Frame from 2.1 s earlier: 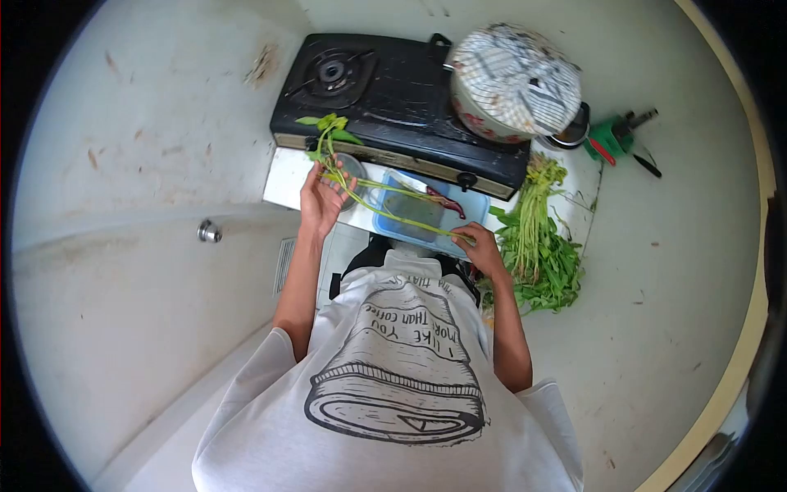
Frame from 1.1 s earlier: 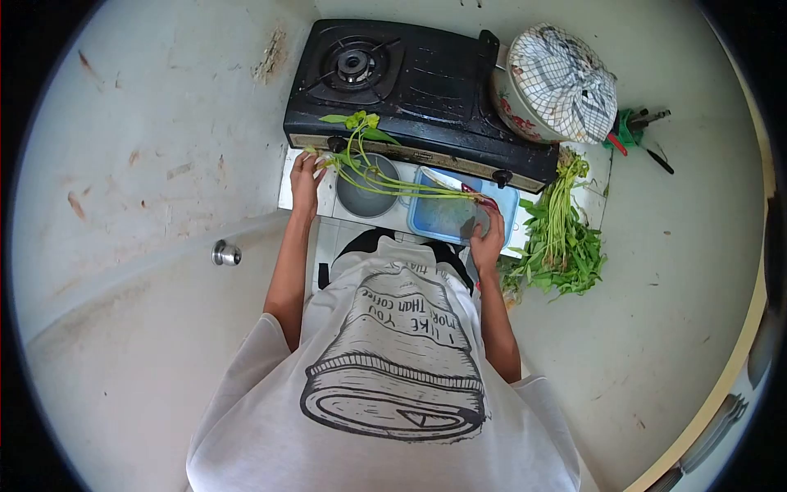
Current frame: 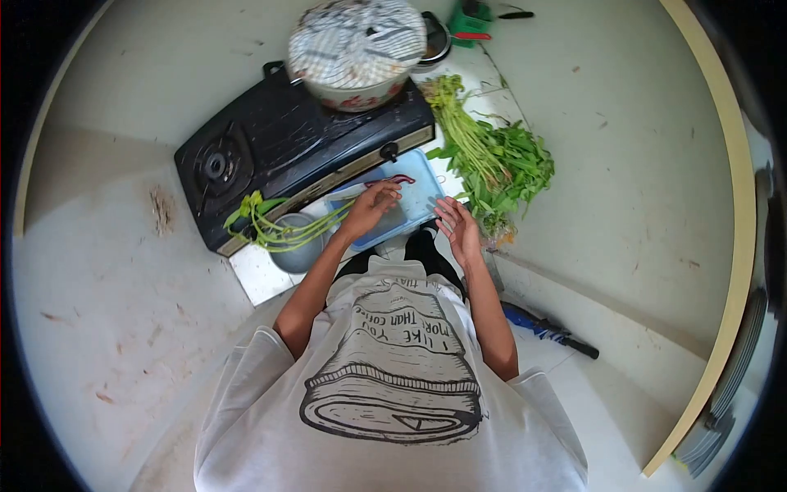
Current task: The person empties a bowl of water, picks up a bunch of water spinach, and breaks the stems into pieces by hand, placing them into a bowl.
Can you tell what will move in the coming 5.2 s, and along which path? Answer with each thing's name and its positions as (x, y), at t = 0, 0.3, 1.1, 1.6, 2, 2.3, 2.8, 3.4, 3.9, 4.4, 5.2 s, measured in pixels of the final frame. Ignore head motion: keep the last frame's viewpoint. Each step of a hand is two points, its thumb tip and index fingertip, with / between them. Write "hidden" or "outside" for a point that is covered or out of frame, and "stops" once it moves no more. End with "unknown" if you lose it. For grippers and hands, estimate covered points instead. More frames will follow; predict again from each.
left hand: (394, 194)/(400, 189) (428, 175)/(432, 171) (456, 131)/(454, 128) (451, 131)/(450, 129) (453, 133)/(451, 128) (460, 132)/(458, 127) (464, 127)/(465, 128) (471, 132)/(479, 124) (454, 131)/(463, 119) (460, 113)/(462, 101) (448, 94)/(448, 85)
right hand: (459, 204)/(447, 198) (490, 211)/(479, 205) (509, 192)/(500, 186) (489, 176)/(493, 174) (501, 173)/(502, 171) (510, 169)/(511, 167) (504, 170)/(506, 167) (482, 156)/(484, 148) (489, 150)/(489, 147) (493, 152)/(492, 147) (507, 152)/(507, 137)

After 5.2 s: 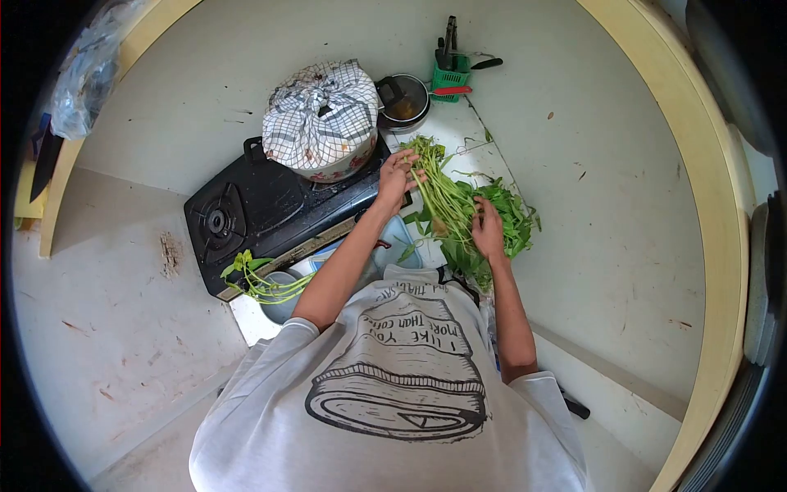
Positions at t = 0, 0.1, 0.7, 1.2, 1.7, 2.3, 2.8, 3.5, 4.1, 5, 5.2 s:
single water spinach stem: (421, 192) (417, 193) (409, 192) (441, 194) (476, 161) (513, 134) (487, 156) (362, 250) (295, 305) (281, 313) (274, 316)
left hand: (410, 163)/(412, 151) (408, 163)/(412, 152) (404, 166)/(411, 155) (442, 184)/(445, 171) (425, 170)/(424, 153) (430, 174)/(423, 154) (460, 162)/(470, 159) (348, 250)/(349, 239) (262, 315)/(261, 309) stops
right hand: (477, 215)/(477, 199) (477, 219)/(476, 204) (451, 229)/(450, 209) (447, 211)/(439, 208) (495, 191)/(487, 186) (535, 197)/(529, 191) (507, 212)/(502, 206) (421, 271)/(416, 267) (346, 280)/(343, 276) (312, 291)/(307, 283) (295, 298)/(289, 290)

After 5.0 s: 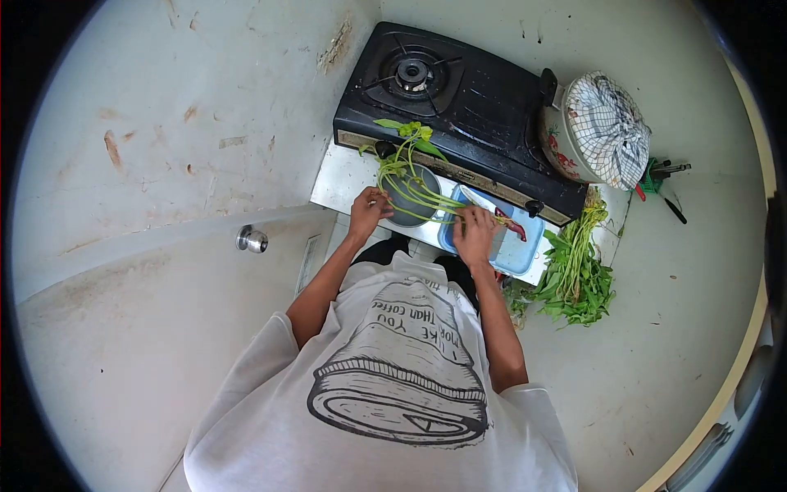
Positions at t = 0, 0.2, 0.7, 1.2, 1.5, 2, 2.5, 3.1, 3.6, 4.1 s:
single water spinach stem: (407, 212) (399, 209) (406, 194) (481, 208) (520, 223) (570, 246) (581, 262) (564, 262) (551, 253) (531, 249)
knife with dark red handle: (494, 213) (494, 213) (494, 213) (494, 213) (494, 213) (494, 213) (494, 213) (494, 213) (494, 213) (511, 223)
left hand: (387, 193)/(386, 195) (384, 190)/(385, 193) (402, 187)/(408, 183) (485, 197)/(489, 195) (526, 210)/(529, 210) (562, 253)/(564, 246) (580, 254)/(582, 251) (569, 236)/(573, 235) (557, 227)/(559, 224) (536, 223)/(539, 219)
right hand: (459, 223)/(461, 212) (440, 215)/(442, 203) (420, 186)/(412, 181) (472, 221)/(461, 217) (532, 226)/(522, 220) (581, 248)/(579, 241) (591, 261)/(595, 255) (615, 268)/(612, 264) (557, 259)/(556, 258) (532, 236)/(533, 234)

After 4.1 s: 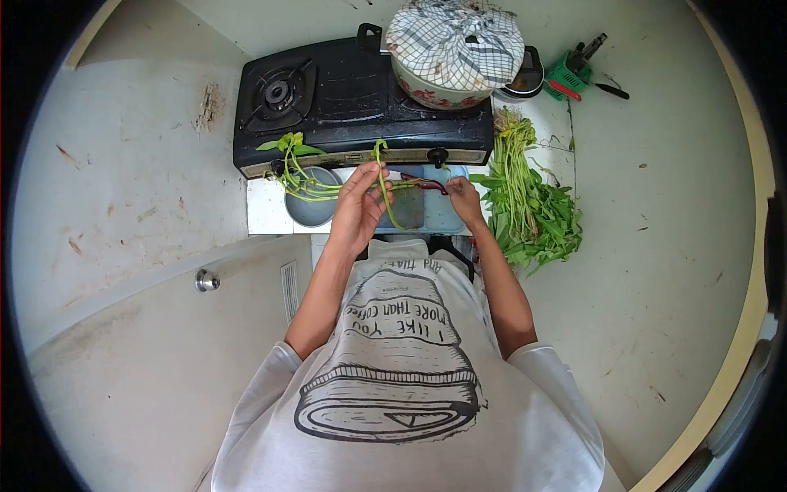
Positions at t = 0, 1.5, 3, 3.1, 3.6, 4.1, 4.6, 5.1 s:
single water spinach stem: (385, 197) (366, 198) (397, 177) (399, 179) (412, 174) (416, 177) (412, 185) (404, 181)
knife with dark red handle: (413, 182) (374, 175) stops
left hand: (373, 169)/(382, 164) (355, 177)/(362, 172) (397, 170)/(408, 165) (400, 170)/(410, 165) (413, 168)/(422, 165) (419, 171)/(421, 165) (421, 182)/(428, 168) (421, 179)/(420, 171)
right hand: (447, 185)/(449, 184) (434, 207)/(435, 202) (428, 171)/(429, 152) (429, 170)/(432, 150) (433, 163)/(429, 154) (429, 168)/(429, 162) (426, 180)/(425, 174) (431, 178)/(433, 173)

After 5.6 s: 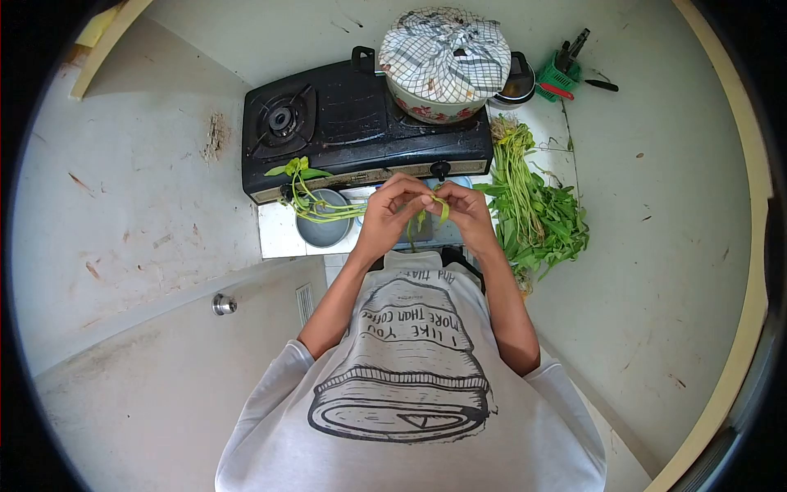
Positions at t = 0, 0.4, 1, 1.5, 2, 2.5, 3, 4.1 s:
single water spinach stem: (413, 214) (379, 187) (355, 200) (375, 205) (417, 204) (411, 205) (367, 226) (351, 235)
left hand: (428, 200)/(430, 195) (385, 172)/(387, 165) (344, 183)/(348, 178) (364, 187)/(372, 181) (419, 199)/(425, 197) (412, 186)/(419, 185) (347, 194)/(354, 190) (292, 224)/(295, 223)
right hand: (431, 205)/(428, 201) (457, 194)/(454, 190) (444, 203)/(440, 197) (432, 194)/(430, 191) (430, 184)/(424, 181) (453, 186)/(451, 182) (446, 201)/(445, 200) (398, 229)/(392, 216)

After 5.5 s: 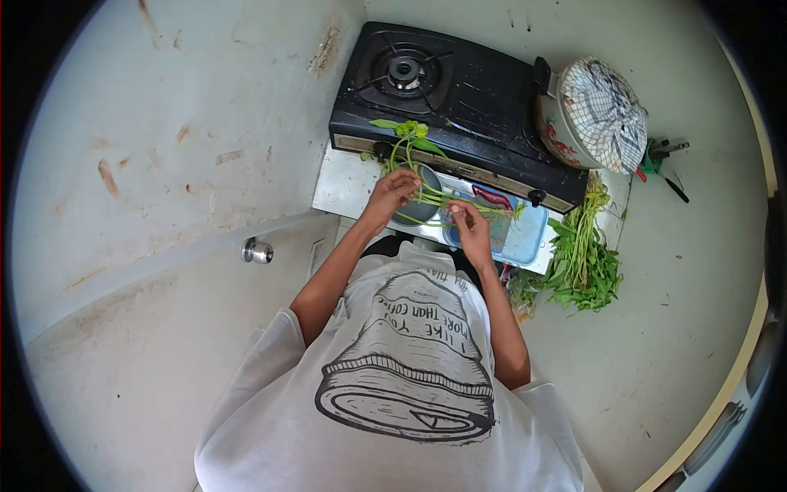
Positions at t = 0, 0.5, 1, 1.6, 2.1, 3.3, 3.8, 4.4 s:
water spinach stalk with forked stem: (427, 199) (427, 199) (427, 199) (427, 199) (427, 199) (426, 195) (444, 197) (498, 197)
single water spinach stem: (412, 220) (412, 220) (412, 220) (412, 220) (440, 217) (428, 217) stops
left hand: (418, 184)/(418, 180) (489, 224)/(490, 222) (495, 247)/(495, 245) (466, 244)/(466, 239) (449, 223)/(452, 222) (415, 197)/(421, 198) (442, 199)/(447, 194) (507, 201)/(509, 196)
right hand: (452, 211)/(450, 204) (493, 239)/(493, 235) (503, 256)/(503, 253) (497, 245)/(495, 240) (496, 234)/(496, 228) (449, 209)/(449, 202) (457, 207)/(460, 200) (541, 225)/(537, 224)

